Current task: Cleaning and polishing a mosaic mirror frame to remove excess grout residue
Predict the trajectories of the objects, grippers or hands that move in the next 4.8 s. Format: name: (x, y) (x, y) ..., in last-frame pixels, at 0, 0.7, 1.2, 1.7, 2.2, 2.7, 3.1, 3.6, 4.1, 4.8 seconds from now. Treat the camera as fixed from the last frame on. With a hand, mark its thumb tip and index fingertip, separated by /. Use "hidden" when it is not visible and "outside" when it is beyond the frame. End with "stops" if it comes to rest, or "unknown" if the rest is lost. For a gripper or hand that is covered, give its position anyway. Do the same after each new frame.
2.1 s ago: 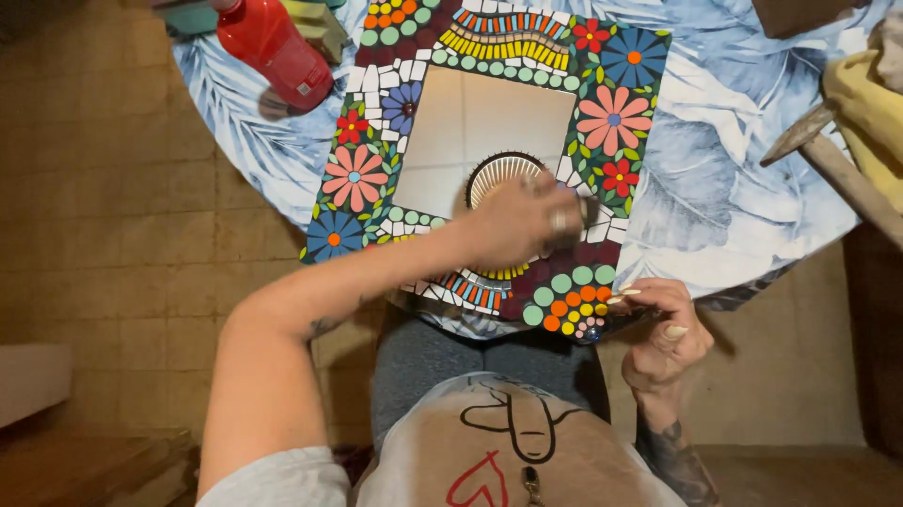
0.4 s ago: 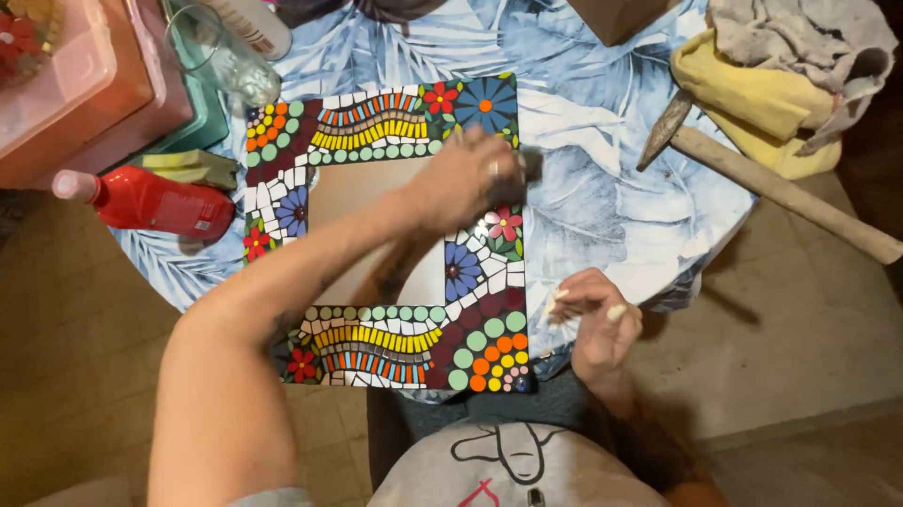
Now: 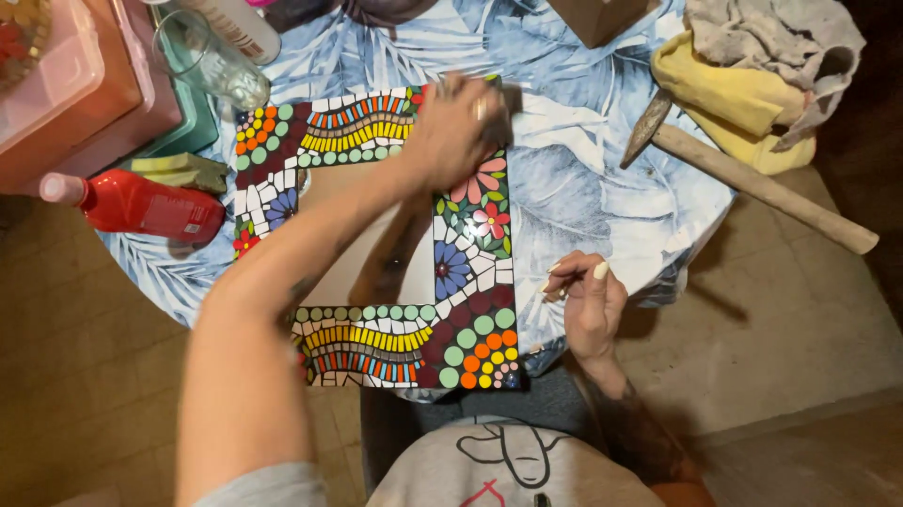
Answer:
dark gray scrubbing wad: (487, 110) (488, 132) (287, 127) (440, 101) (495, 280) outside (522, 482) (473, 324) (456, 150) (473, 149)
left hand: (487, 133)/(505, 110) (498, 152)/(514, 134) (300, 147)/(308, 128) (447, 109)/(452, 84) (504, 296)/(512, 281) outside/(583, 494) outside (349, 494)/(346, 474) (374, 469)/(378, 450) (376, 467)/(387, 427)
right hand: (601, 267)/(562, 270) (592, 266)/(560, 272) (598, 266)/(566, 271) (591, 274)/(555, 283) (624, 276)/(578, 277) (555, 448)/(482, 438) (519, 487)/(515, 394) (457, 315)/(459, 312) (441, 151)/(446, 147) (448, 134)/(429, 87)

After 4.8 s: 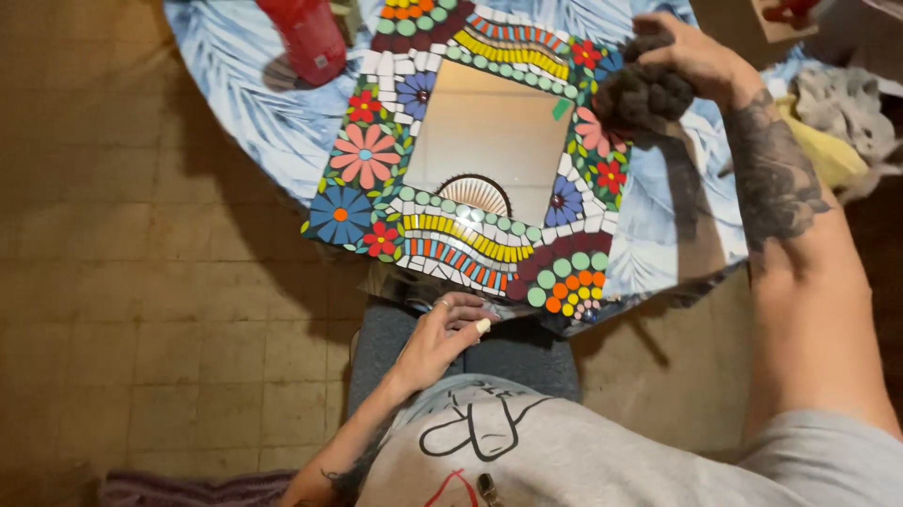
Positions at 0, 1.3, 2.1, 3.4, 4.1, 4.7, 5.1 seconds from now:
mosaic-framed mirror: (488, 142) (536, 164) (524, 163) stops
dark gray scrubbing wad: (645, 96) (680, 308) (691, 254) (585, 263) (641, 260) (584, 244) (485, 224)
left hand: (480, 330)/(482, 306) (419, 178)/(383, 211) (423, 179)/(356, 181) (403, 214)/(385, 177) (409, 217)/(391, 177) (409, 213)/(389, 172) (413, 206)/(389, 164)
right hand: (641, 72)/(632, 30) (684, 299)/(694, 256) (689, 248)/(712, 220) (563, 261)/(574, 254) (617, 269)/(632, 253) (567, 258)/(570, 239) (474, 226)/(481, 230)

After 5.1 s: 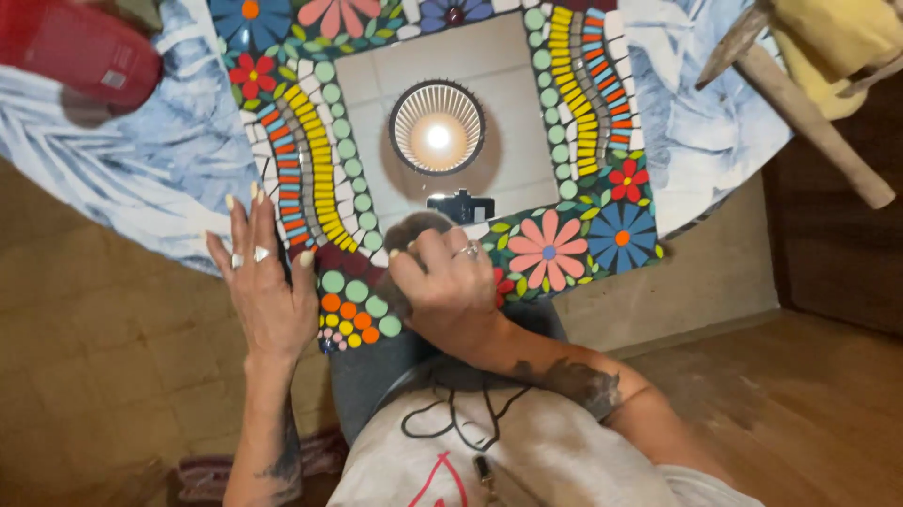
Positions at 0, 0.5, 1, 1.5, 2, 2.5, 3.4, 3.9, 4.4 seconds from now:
dark gray scrubbing wad: (420, 251) (544, 216) (636, 200) (498, 263) (516, 263) (600, 222) (389, 299) (424, 302) (344, 259)
left hand: (318, 256)/(270, 197) (319, 257)/(272, 196) (330, 261)/(275, 203) (458, 334)/(449, 266) (471, 346)/(459, 277) (453, 355)/(441, 286) (349, 336)/(338, 274) (302, 342)/(274, 298) (266, 359)/(232, 319)
right hand: (407, 257)/(415, 262) (519, 239)/(528, 212) (610, 204)/(638, 173) (500, 272)/(496, 245) (527, 293)/(515, 242) (578, 244)/(586, 210) (393, 304)/(388, 283) (424, 307)/(415, 290) (353, 257)/(336, 247)

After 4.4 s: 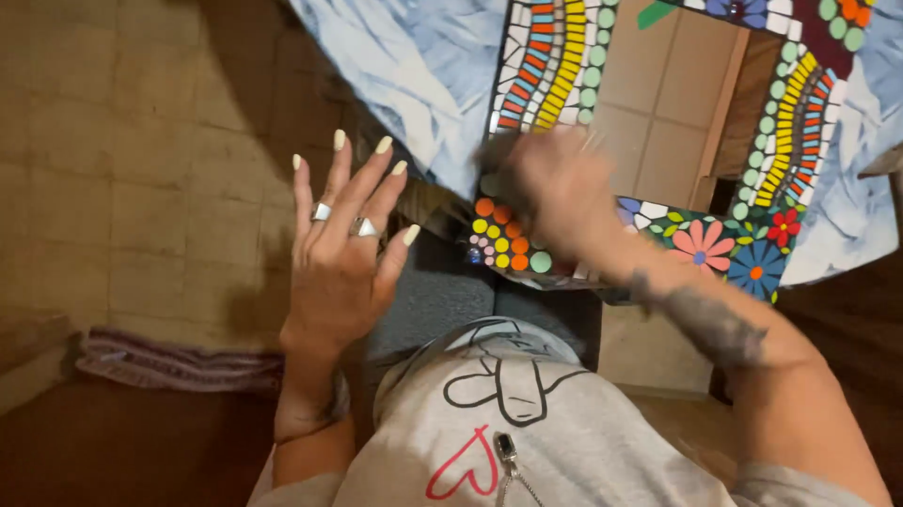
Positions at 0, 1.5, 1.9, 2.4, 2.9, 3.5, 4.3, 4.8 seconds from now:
dark gray scrubbing wad: (515, 169) (491, 224) (737, 268) (744, 264) (751, 216) (714, 242) (757, 261) (765, 252)
left hand: (410, 232)/(407, 171) (468, 253)/(489, 194) (552, 270)/(588, 222) (620, 248)/(658, 204) (636, 268)/(688, 228) (613, 245)/(652, 206) (715, 330)/(767, 337) (749, 278)/(792, 274)
right hand: (520, 172)/(519, 153) (486, 263)/(495, 209) (694, 268)/(744, 249) (704, 273)/(748, 254) (723, 232)/(763, 207) (708, 251)/(718, 239) (817, 281)/(799, 231) outside/(853, 262)

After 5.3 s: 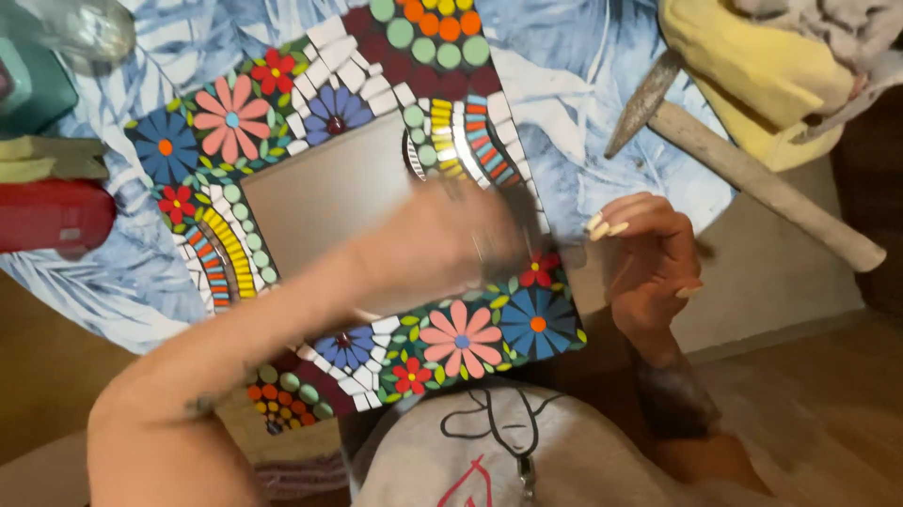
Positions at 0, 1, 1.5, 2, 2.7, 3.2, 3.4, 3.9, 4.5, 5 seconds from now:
dark gray scrubbing wad: (497, 228) (504, 224) (544, 197) (526, 158) (512, 70) outside outside (187, 101) (338, 18) (214, 86)
left hand: (501, 262)/(521, 250) (514, 270)/(523, 237) (554, 216)/(557, 194) (526, 188)/(540, 156) (518, 97)/(528, 62) outside outside (223, 113)/(185, 74) (368, 46)/(340, 6) (272, 106)/(249, 76)
right hand: (706, 287)/(620, 234) (708, 246)/(626, 219) (701, 238)/(625, 215) (688, 220)/(632, 205) (658, 207)/(613, 205) (663, 211)/(625, 211) (674, 203)/(640, 208) (673, 207)/(635, 210) (684, 200)/(640, 212) (684, 203)/(625, 202)

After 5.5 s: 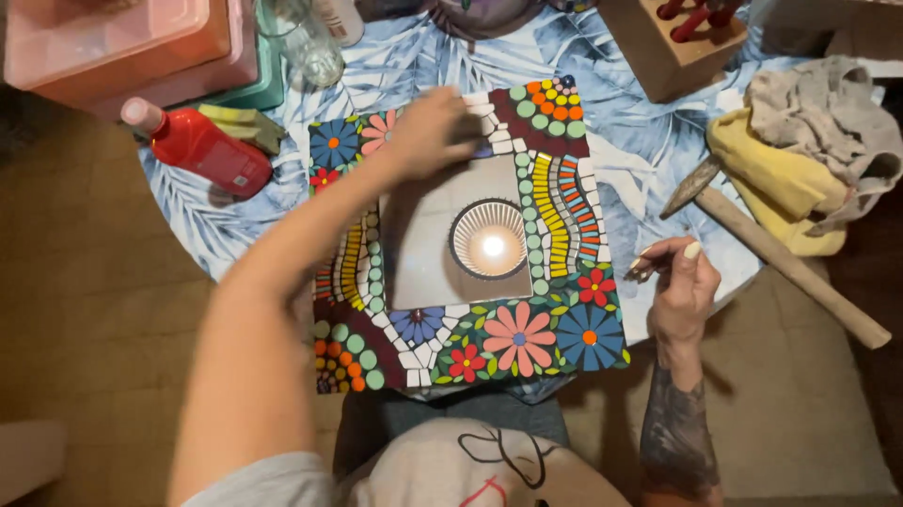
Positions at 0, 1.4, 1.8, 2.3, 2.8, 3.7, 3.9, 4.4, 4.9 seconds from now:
dark gray scrubbing wad: (459, 127) (363, 127) (379, 257) (338, 175) (340, 315) (358, 300) (382, 220) (490, 328) (477, 161)
left hand: (468, 145)/(471, 115) (380, 136)/(366, 115) (391, 283)/(394, 270) (351, 189)/(345, 176) (353, 334)/(346, 303) (372, 311)/(364, 282) (391, 235)/(383, 206) (485, 363)/(510, 324) (485, 183)/(488, 159)
right hand: (693, 243)/(654, 251) (670, 243)/(639, 252) (681, 246)/(650, 257) (659, 248)/(630, 257) (658, 252)/(636, 262) (667, 247)/(644, 259) (669, 249)/(648, 261) (662, 239)/(642, 254) (651, 239)/(635, 254)

